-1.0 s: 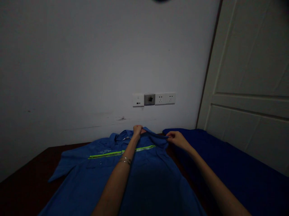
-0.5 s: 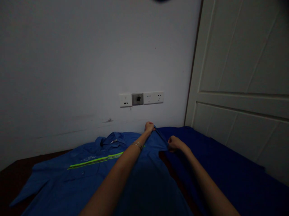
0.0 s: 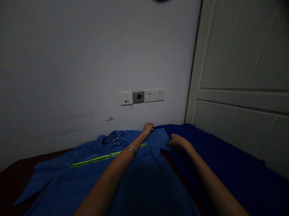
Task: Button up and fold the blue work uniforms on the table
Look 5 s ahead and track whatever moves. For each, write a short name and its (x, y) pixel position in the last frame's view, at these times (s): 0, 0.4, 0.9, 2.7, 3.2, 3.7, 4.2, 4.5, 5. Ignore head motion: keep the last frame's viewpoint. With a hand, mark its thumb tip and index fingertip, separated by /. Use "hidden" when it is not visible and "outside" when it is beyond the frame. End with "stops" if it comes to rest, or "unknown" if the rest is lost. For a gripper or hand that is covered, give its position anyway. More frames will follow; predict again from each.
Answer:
blue work shirt with neon reflective stripe: (108, 177) (112, 176) (110, 177) (107, 190) (109, 184) (109, 186) (109, 186) (110, 188) (111, 197)
left hand: (153, 127)/(154, 125) (143, 139)/(144, 135) (143, 138)/(142, 134) unknown
right hand: (170, 144)/(170, 143) (161, 129)/(165, 130) (161, 128)/(164, 128) outside unknown

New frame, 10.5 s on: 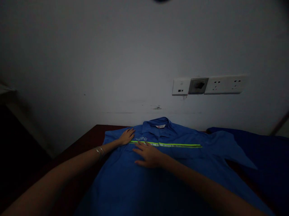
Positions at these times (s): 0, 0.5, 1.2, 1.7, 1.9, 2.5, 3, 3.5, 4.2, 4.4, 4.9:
blue work shirt with neon reflective stripe: (159, 167) (158, 167) (160, 167) (160, 162) (159, 161) (159, 163) (159, 164) (159, 164) (160, 164) (160, 163) (159, 159)
left hand: (134, 134)/(136, 131) (137, 127)/(136, 127) (147, 119)/(147, 119) (150, 122)/(149, 121) (150, 124)/(150, 122) (153, 135)/(150, 136) (156, 137)/(152, 138) (164, 137)/(157, 139) (146, 120)/(147, 121) (144, 119)/(145, 120) (149, 118)/(149, 119)
right hand: (137, 162)/(134, 149) (143, 147)/(139, 142) (173, 123)/(172, 122) (166, 119)/(167, 118) (167, 121)/(166, 119) (164, 136)/(158, 134) (167, 139)/(160, 136) (169, 135)/(163, 134) (172, 120)/(168, 121) (172, 119)/(168, 119) (171, 116)/(168, 115)

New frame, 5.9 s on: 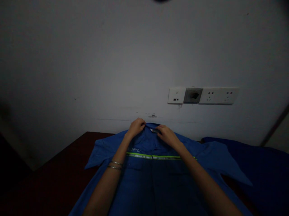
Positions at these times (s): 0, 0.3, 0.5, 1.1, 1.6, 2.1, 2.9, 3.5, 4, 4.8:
right hand: (158, 132)/(154, 130) (163, 132)/(160, 128) (163, 133)/(160, 128) (172, 127)/(170, 122) (168, 126)/(167, 125) (165, 133)/(164, 130) (169, 127)/(169, 125) (169, 127)/(167, 124) (169, 129)/(167, 127) (165, 130)/(165, 127)

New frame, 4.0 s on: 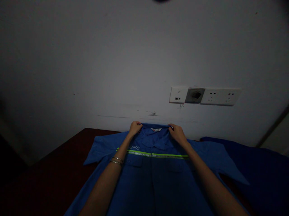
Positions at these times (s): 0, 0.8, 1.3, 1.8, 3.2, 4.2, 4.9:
left hand: (141, 126)/(142, 126) (141, 126)/(141, 126) (140, 130)/(140, 126) (139, 130)/(141, 126) (123, 128)/(124, 130) (126, 129)/(127, 131) (126, 129)/(128, 131)
right hand: (170, 127)/(167, 125) (165, 129)/(165, 125) (168, 131)/(165, 127) (167, 132)/(165, 127) (178, 133)/(176, 134) (176, 134)/(175, 135) (174, 135)/(173, 135)

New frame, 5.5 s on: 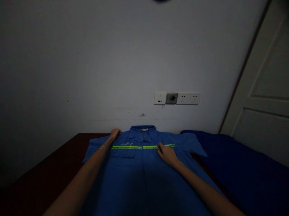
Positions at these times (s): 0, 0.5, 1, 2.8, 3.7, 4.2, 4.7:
blue work shirt with neon reflective stripe: (144, 167) (144, 169) (145, 170) (143, 172) (146, 174) stops
left hand: (120, 131)/(121, 133) (91, 140)/(89, 139) (94, 141)/(90, 139) (124, 137)/(126, 130) (105, 160)/(109, 158) (108, 166)/(115, 161) (111, 169)/(115, 170)
right hand: (158, 150)/(158, 148) (159, 151)/(158, 149) (159, 152)/(158, 150) (124, 131)/(125, 132) (138, 144)/(140, 139) (141, 147)/(138, 143) (141, 146)/(139, 146)

